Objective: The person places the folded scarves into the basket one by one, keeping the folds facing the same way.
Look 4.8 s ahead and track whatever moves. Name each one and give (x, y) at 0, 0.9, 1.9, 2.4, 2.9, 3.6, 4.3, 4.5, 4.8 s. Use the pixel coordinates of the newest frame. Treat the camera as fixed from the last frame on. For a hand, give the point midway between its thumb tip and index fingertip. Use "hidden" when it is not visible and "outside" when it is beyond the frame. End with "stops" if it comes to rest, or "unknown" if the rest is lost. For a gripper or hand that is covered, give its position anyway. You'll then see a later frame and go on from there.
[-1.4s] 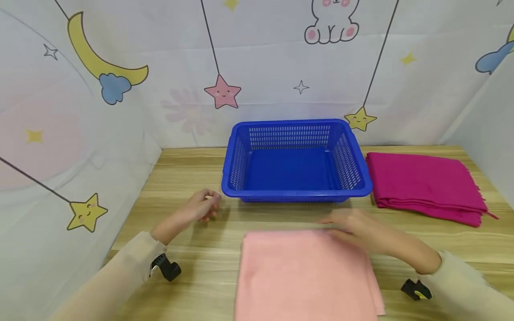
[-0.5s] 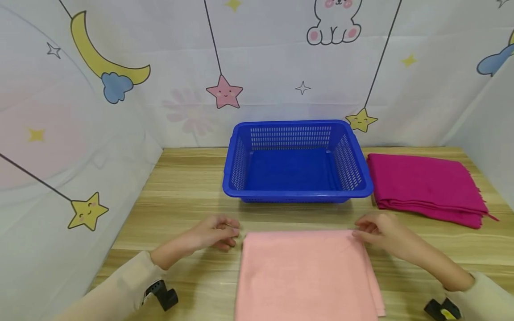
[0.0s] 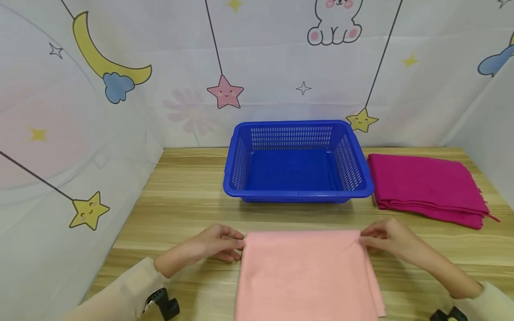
light pink folded scarf: (306, 278) (306, 278) (306, 278) (306, 278) (307, 278) (308, 276) (309, 271) stops
left hand: (240, 240) (244, 253) (249, 260) (250, 260) (249, 260) (249, 257) (248, 253) stops
right hand: (353, 238) (351, 254) (347, 261) (348, 261) unknown

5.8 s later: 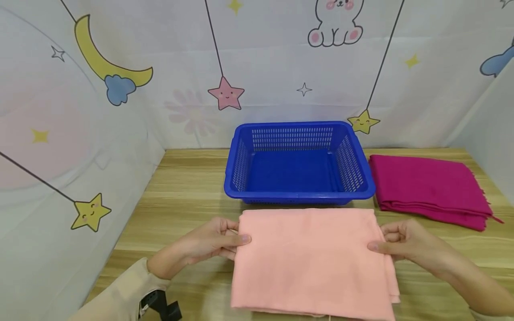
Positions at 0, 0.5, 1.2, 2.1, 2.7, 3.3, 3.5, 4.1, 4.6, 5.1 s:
light pink folded scarf: (312, 260) (314, 252) (314, 240) (313, 220) (313, 207) (310, 195) (309, 191) (307, 180) (306, 170) (304, 164)
left hand: (248, 238) (247, 230) (247, 218) (246, 198) (246, 187) (245, 176) (245, 172) (245, 163) (245, 155) (245, 150)
right hand: (373, 246) (378, 234) (369, 223) (366, 204) (365, 193) (358, 178) (356, 175) (353, 166) (352, 157) (349, 150)

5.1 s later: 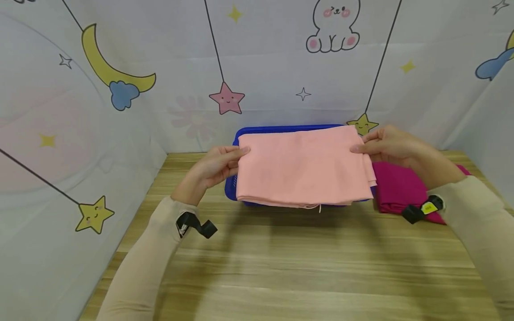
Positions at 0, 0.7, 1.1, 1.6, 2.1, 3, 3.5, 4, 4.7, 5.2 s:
light pink folded scarf: (304, 166) (302, 161) (301, 158) (300, 156) (298, 159) (297, 166) (295, 168) (296, 169) stops
left hand: (245, 153) (245, 146) (246, 143) (247, 141) (250, 144) (253, 152) (254, 154) (255, 157) (255, 160) (251, 164)
right hand: (348, 153) (341, 147) (339, 144) (337, 142) (333, 145) (327, 153) (324, 155) (324, 158) stops

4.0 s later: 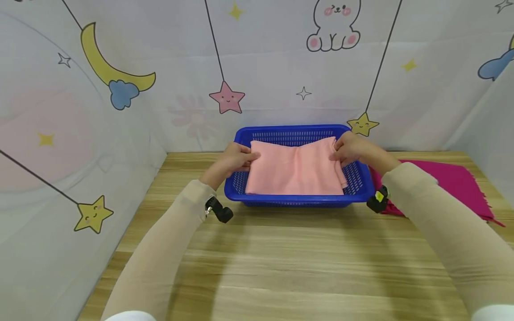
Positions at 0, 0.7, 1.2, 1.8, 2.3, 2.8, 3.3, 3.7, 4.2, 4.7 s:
left hand: (255, 156) (255, 159) (251, 163) (248, 155) (241, 149) (235, 147) (230, 147) stops
right hand: (324, 158) (325, 162) (326, 162) (330, 153) (343, 148) (362, 152) (375, 163) (379, 178) (379, 196) (379, 205)

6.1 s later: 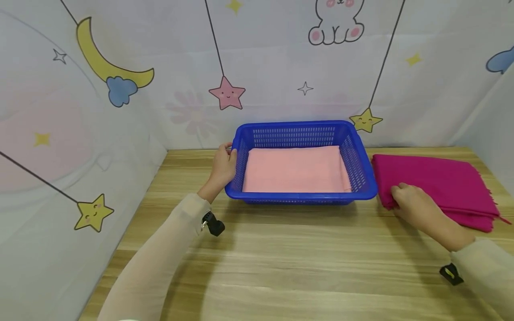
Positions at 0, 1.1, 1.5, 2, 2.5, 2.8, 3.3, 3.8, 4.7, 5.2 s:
magenta folded scarf: (434, 187) (431, 189) (429, 191) (430, 193) (426, 196) (425, 198) (425, 201) (427, 203) (428, 209) (430, 214)
right hand: (389, 204) (389, 205) (390, 206) (390, 208) (390, 211) (391, 212) (391, 217) (391, 221) (393, 226) (393, 229)

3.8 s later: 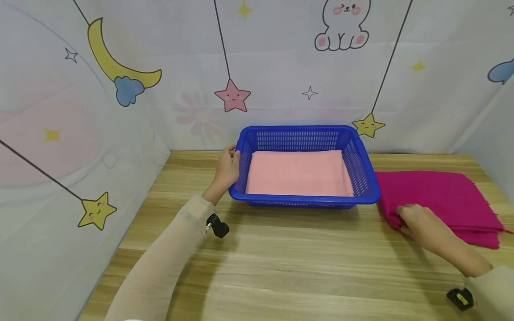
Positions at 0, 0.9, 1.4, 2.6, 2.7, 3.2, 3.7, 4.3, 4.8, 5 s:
magenta folded scarf: (438, 203) (439, 208) (439, 211) (441, 218) (442, 219) (442, 223) (442, 226) (444, 230) (444, 233) (443, 235)
right hand: (393, 225) (395, 230) (395, 233) (397, 245) (397, 246) (398, 251) (399, 255) (401, 261) (401, 265) (402, 267)

